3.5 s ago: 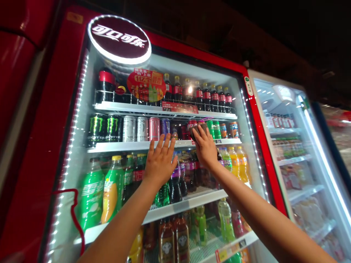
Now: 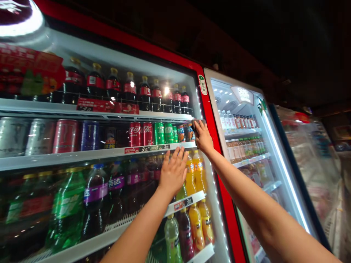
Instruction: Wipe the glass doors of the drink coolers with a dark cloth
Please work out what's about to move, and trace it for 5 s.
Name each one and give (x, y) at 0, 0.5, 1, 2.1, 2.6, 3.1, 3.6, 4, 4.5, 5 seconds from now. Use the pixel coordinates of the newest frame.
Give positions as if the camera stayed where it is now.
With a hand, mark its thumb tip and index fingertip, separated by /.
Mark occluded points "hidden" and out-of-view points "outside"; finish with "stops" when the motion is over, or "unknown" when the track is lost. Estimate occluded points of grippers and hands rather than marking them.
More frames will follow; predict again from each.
dark cloth: (199, 128) (201, 128) (203, 128) (204, 144) (197, 144) (192, 148) (183, 148) (179, 150) (173, 149) (163, 144)
left hand: (186, 169)/(188, 153) (188, 171)/(189, 155) (188, 171)/(190, 155) (188, 172)/(187, 155) (178, 177)/(180, 159) (154, 190)/(159, 169) (149, 192)/(153, 171) (149, 191)/(152, 170) (141, 195)/(146, 173) (116, 204)/(119, 182)
right hand: (197, 136)/(194, 123) (200, 137)/(195, 123) (202, 136)/(198, 122) (199, 148)/(196, 137) (194, 149)/(190, 138) (188, 154)/(184, 142) (179, 155)/(176, 141) (176, 156)/(172, 144) (170, 160)/(164, 144) (161, 158)/(154, 141)

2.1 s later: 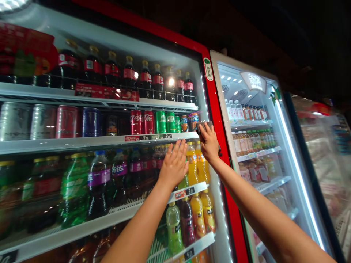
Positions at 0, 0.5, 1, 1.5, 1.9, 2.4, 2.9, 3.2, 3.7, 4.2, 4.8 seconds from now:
dark cloth: (206, 133) (199, 133) (193, 136) (183, 136) (178, 139) (172, 137) (162, 132) (146, 154) (136, 157) (114, 156) (98, 156)
left hand: (188, 162)/(187, 144) (178, 166)/(179, 148) (152, 177)/(157, 157) (147, 179)/(150, 158) (146, 179)/(149, 157) (138, 182)/(141, 160) (113, 189)/(112, 167) (100, 195)/(102, 170) (73, 203)/(79, 175) (44, 206)/(52, 180) (40, 209)/(44, 184)
right hand: (201, 138)/(198, 126) (195, 139)/(191, 127) (188, 143)/(184, 130) (179, 144)/(175, 129) (175, 145)/(171, 132) (169, 149)/(163, 131) (160, 146)/(152, 128) (147, 163)/(132, 149) (138, 167)/(118, 153) (118, 165)/(98, 154) (101, 165)/(79, 151)

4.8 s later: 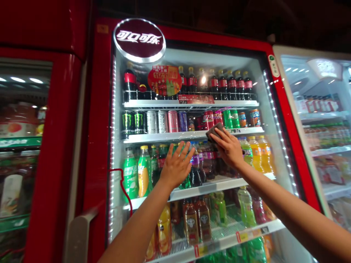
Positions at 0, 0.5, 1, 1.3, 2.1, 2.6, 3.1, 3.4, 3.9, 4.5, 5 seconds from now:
dark cloth: (217, 135) (207, 139) (204, 137) (198, 133) (197, 138) (190, 143) (174, 151) (161, 137) (152, 140) (126, 147) (123, 152)
left hand: (191, 163)/(195, 149) (191, 164)/(193, 149) (190, 165)/(193, 151) (189, 166)/(193, 151) (164, 174)/(169, 157) (164, 176)/(168, 159) (145, 193)/(152, 174) (119, 210)/(127, 187) (116, 217)/(122, 192) (114, 217)/(117, 190) (113, 217)/(113, 189)
right hand: (215, 141)/(208, 132) (207, 145)/(198, 136) (208, 147)/(197, 138) (196, 144)/(189, 132) (196, 148)/(185, 139) (191, 154)/(181, 144) (174, 160)/(163, 150) (159, 148)/(148, 134) (149, 152)/(138, 137) (127, 160)/(112, 147) (124, 166)/(110, 153)

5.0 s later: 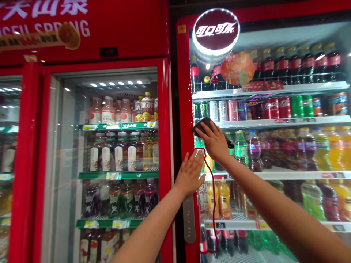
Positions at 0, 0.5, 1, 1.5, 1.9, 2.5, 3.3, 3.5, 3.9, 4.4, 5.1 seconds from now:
dark cloth: (205, 129) (204, 136) (207, 139) (210, 151) (228, 143) (240, 140) (235, 149) (250, 137) (249, 136) (257, 132) (274, 120)
left hand: (205, 174)/(204, 155) (204, 172)/(203, 154) (203, 171)/(201, 153) (221, 164)/(212, 145) (242, 158)/(241, 137) (250, 154)/(254, 137) (246, 156)/(246, 141) (262, 148)/(261, 133) (262, 145)/(260, 129) (268, 143)/(274, 125) (289, 134)/(290, 119)
right hand: (206, 140)/(196, 130) (206, 147)/(196, 137) (205, 150)/(198, 138) (230, 151)/(222, 141) (280, 173)/(276, 162) (279, 178)/(284, 163) (284, 182)/(287, 168) (282, 181)/(286, 168) (282, 180)/(285, 166) (282, 179)/(279, 165) (320, 189)/(307, 172)

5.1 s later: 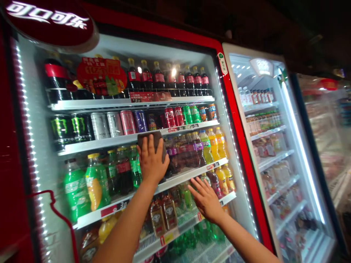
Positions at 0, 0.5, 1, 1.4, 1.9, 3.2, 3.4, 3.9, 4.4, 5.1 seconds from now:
dark cloth: (151, 145) (159, 144) (174, 145) (181, 153) (193, 155) (212, 135) (229, 138) (233, 136) (233, 137) (217, 151)
left hand: (166, 156)/(163, 141) (177, 153)/(172, 139) (187, 154)/(184, 139) (193, 159)/(192, 147) (202, 163)/(202, 149) (223, 143)/(222, 132) (234, 151)/(235, 139) (239, 147)/(240, 136) (238, 149)/(240, 139) (226, 161)/(227, 149)
right hand: (198, 199)/(187, 187) (207, 193)/(200, 183) (208, 193)/(201, 185) (206, 195)/(202, 184) (206, 194)/(202, 184) (231, 184)/(227, 174) (232, 184)/(227, 174) (231, 183)/(226, 175) (232, 183)/(227, 174) (253, 190)/(246, 175)

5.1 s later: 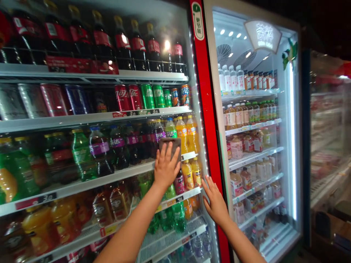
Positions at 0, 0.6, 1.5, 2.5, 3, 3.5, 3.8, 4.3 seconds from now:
dark cloth: (169, 150) (152, 171) (93, 187) (38, 206) (0, 223) outside outside outside
left hand: (180, 162)/(182, 148) (163, 182)/(161, 167) (114, 198)/(109, 182) (71, 211)/(61, 195) (45, 224)/(20, 211) (6, 241)/outside outside outside
right hand: (207, 196)/(202, 180) (187, 199)/(184, 183) (154, 202)/(153, 186) (152, 202)/(152, 188) (131, 219)/(121, 203) (94, 241)/(70, 231) (90, 245)/(70, 233) (90, 247)/(69, 235)

